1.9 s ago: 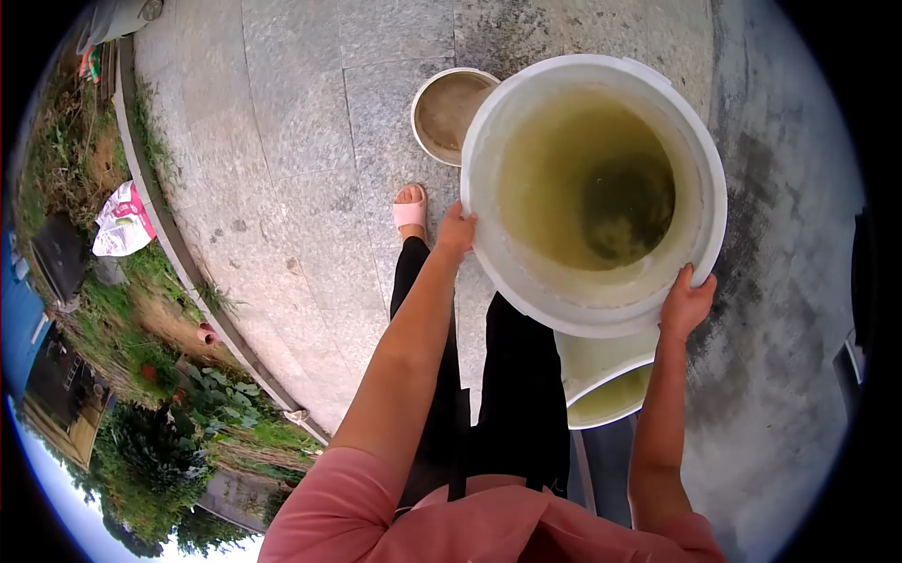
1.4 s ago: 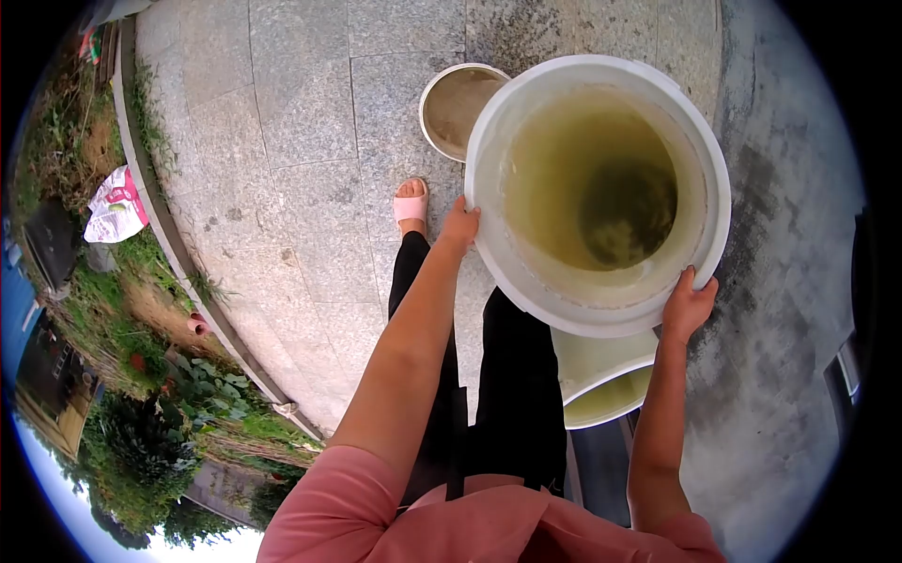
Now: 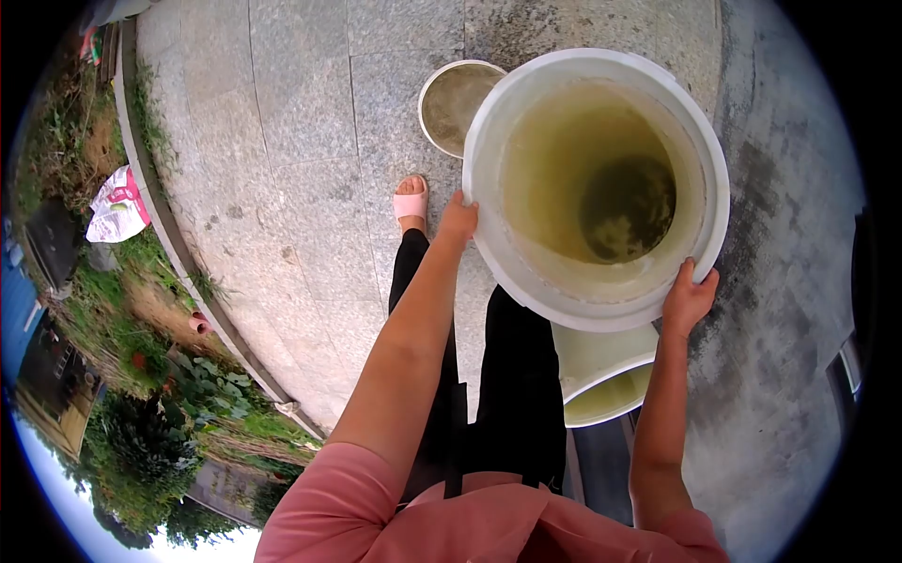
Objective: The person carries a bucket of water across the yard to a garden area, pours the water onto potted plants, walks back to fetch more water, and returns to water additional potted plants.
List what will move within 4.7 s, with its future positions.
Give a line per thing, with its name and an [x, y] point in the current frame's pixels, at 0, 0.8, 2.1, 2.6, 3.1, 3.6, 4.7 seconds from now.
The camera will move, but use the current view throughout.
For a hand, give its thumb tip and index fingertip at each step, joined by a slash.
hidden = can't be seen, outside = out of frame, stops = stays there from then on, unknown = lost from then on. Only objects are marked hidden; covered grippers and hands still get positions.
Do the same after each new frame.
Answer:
large white bucket: [596, 191] [652, 248] [654, 233] [654, 233] [654, 233] [654, 233] hidden
small white pail: [457, 107] [457, 107] [457, 107] [470, 109] [467, 116] [400, 228] [97, 457]
left hand: [473, 205]/[461, 191] [591, 289]/[566, 266] [255, 254]/[252, 259] [416, 119]/[429, 127] [403, 127]/[416, 127] [325, 259]/[345, 248] [114, 495]/[117, 486]
right hand: [691, 260]/[697, 264] [712, 304]/[711, 302] [559, 217]/[557, 213] [518, 95]/[531, 91] [508, 96]/[510, 92] [445, 202]/[442, 191] [46, 451]/[57, 448]

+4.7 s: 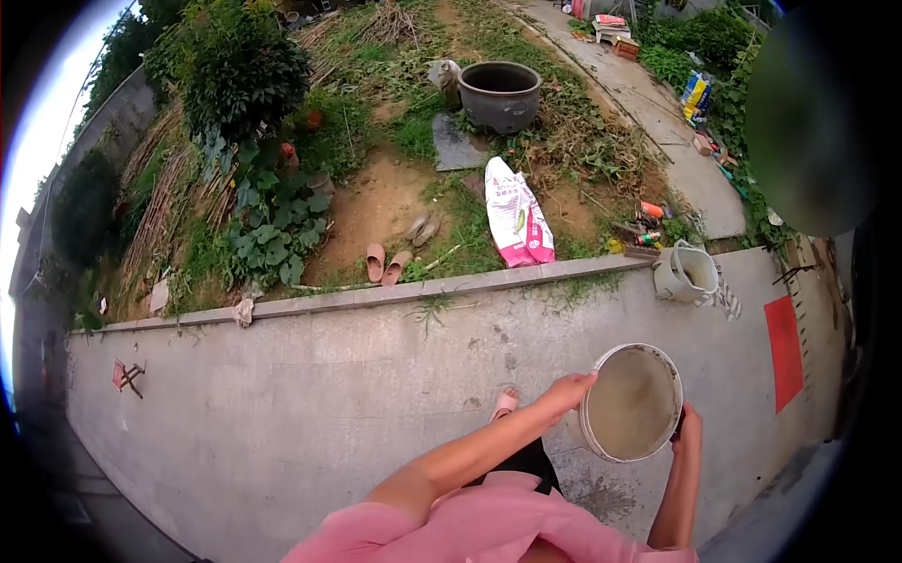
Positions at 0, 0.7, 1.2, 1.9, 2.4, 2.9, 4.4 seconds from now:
small white pail: [630, 403] [527, 189] [486, 99] [440, 47] [421, 28] [418, 15] outside
left hand: [596, 373]/[598, 388] [481, 153]/[489, 169] [452, 77]/[458, 90] [416, 35]/[421, 42] [404, 16]/[407, 21] [405, 5]/[408, 10] outside
right hand: [687, 400]/[674, 404] [581, 178]/[574, 184] [525, 91]/[520, 95] [467, 42]/[463, 44] [443, 23]/[440, 25] [437, 12]/[434, 13] outside

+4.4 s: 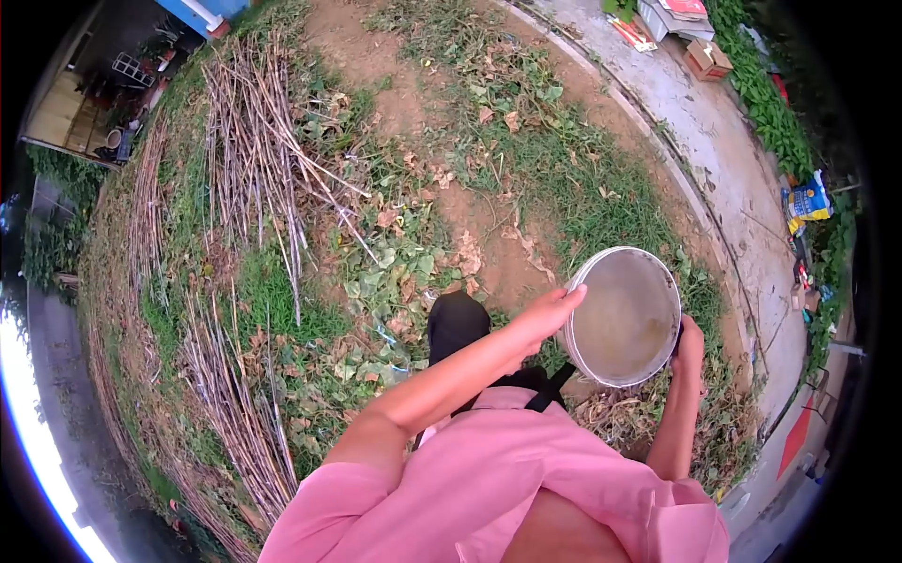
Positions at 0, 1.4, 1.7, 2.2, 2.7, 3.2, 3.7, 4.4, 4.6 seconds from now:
small white pail: [622, 317] outside outside outside outside outside outside outside outside
left hand: [584, 288]/[587, 301] outside outside outside outside outside outside outside outside
right hand: [683, 315]/[673, 317] outside outside outside outside outside outside outside outside

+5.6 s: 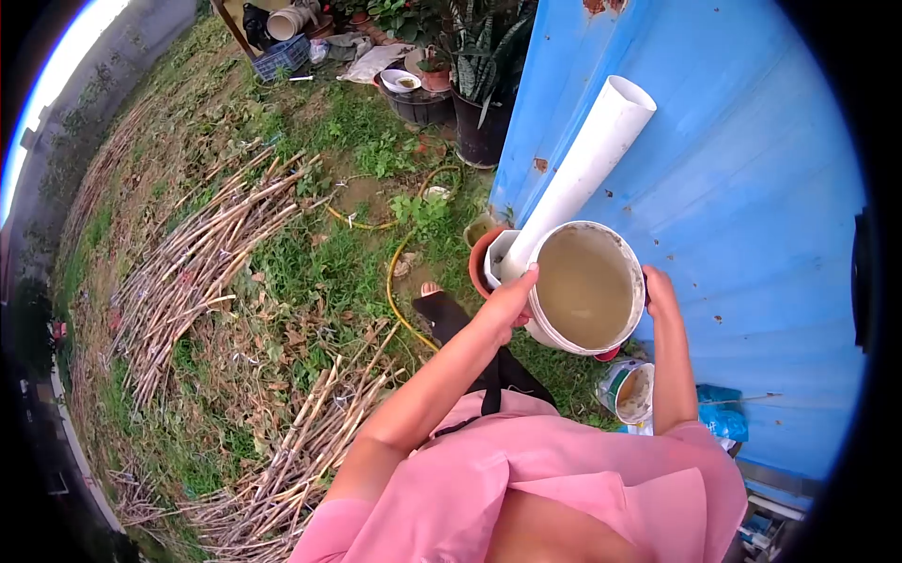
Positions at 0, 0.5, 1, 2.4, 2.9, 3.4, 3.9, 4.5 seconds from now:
small white pail: [584, 289] [435, 116] [390, 73] [464, 100] [417, 67] [368, 59] [350, 39] [343, 11]
left hand: [533, 265]/[542, 292] [381, 95]/[393, 111] [356, 49]/[359, 63] [451, 75]/[451, 83] [412, 49]/[411, 57] [361, 43]/[361, 49] [336, 28]/[339, 32] outside/[332, 3]
right hand: [643, 267]/[636, 275] [499, 109]/[493, 115] [446, 82]/[440, 84] [494, 119]/[490, 128] [443, 72]/[441, 86] [395, 62]/[392, 73] [380, 38]/[377, 45] [369, 12]/[370, 17]

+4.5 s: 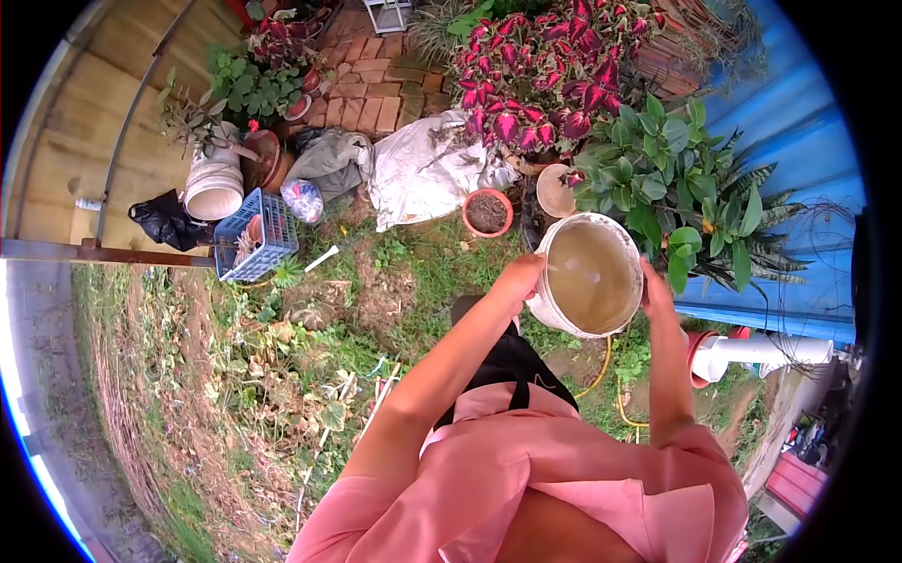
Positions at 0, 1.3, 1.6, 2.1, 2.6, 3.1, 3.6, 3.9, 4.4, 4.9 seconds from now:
small white pail: [588, 274] [417, 14] outside outside outside outside outside outside stops
left hand: [543, 256]/[551, 262] outside/[396, 5] outside outside outside outside outside outside stops
right hand: [641, 262]/[635, 266] [449, 18]/[456, 23] outside outside outside outside outside outside stops

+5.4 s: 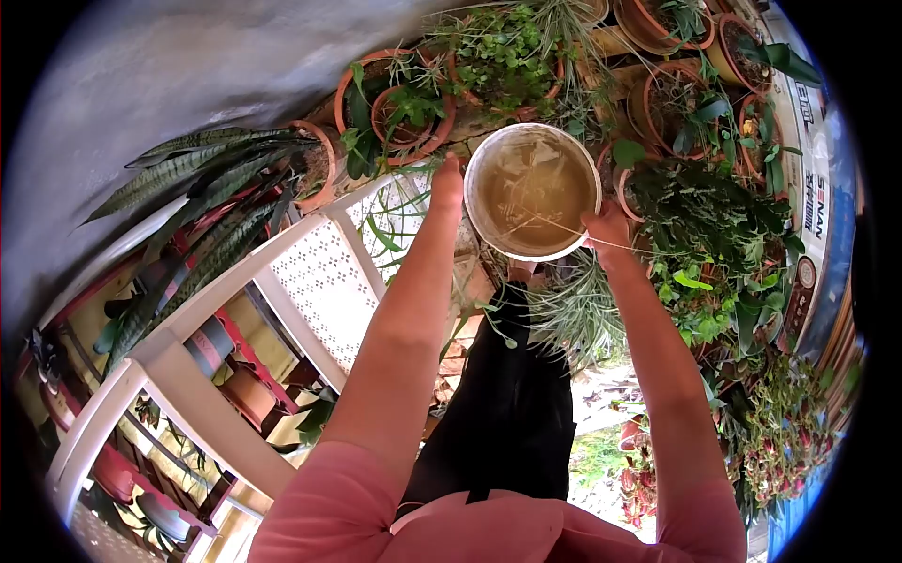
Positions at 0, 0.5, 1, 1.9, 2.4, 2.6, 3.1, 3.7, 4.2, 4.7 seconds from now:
small white pail: [531, 191] [498, 176] [444, 147] [415, 114] [420, 101] [423, 102] [530, 228] [619, 341] [623, 283] [623, 278]
left hand: [448, 155]/[460, 164] [456, 216]/[463, 212] [410, 187]/[415, 186] [381, 171]/[386, 163] [381, 159]/[391, 152] [378, 160]/[385, 155] [462, 262]/[443, 250] [571, 329]/[571, 316] [599, 240]/[600, 231] [598, 234]/[599, 224]
right hand: [583, 211]/[584, 204] [550, 180]/[561, 179] [470, 137]/[494, 142] [406, 80]/[437, 90] [407, 66]/[452, 74] [465, 82]/[504, 99] [577, 270]/[594, 269] [624, 379]/[621, 387] [631, 318]/[618, 323] [631, 314]/[618, 319]

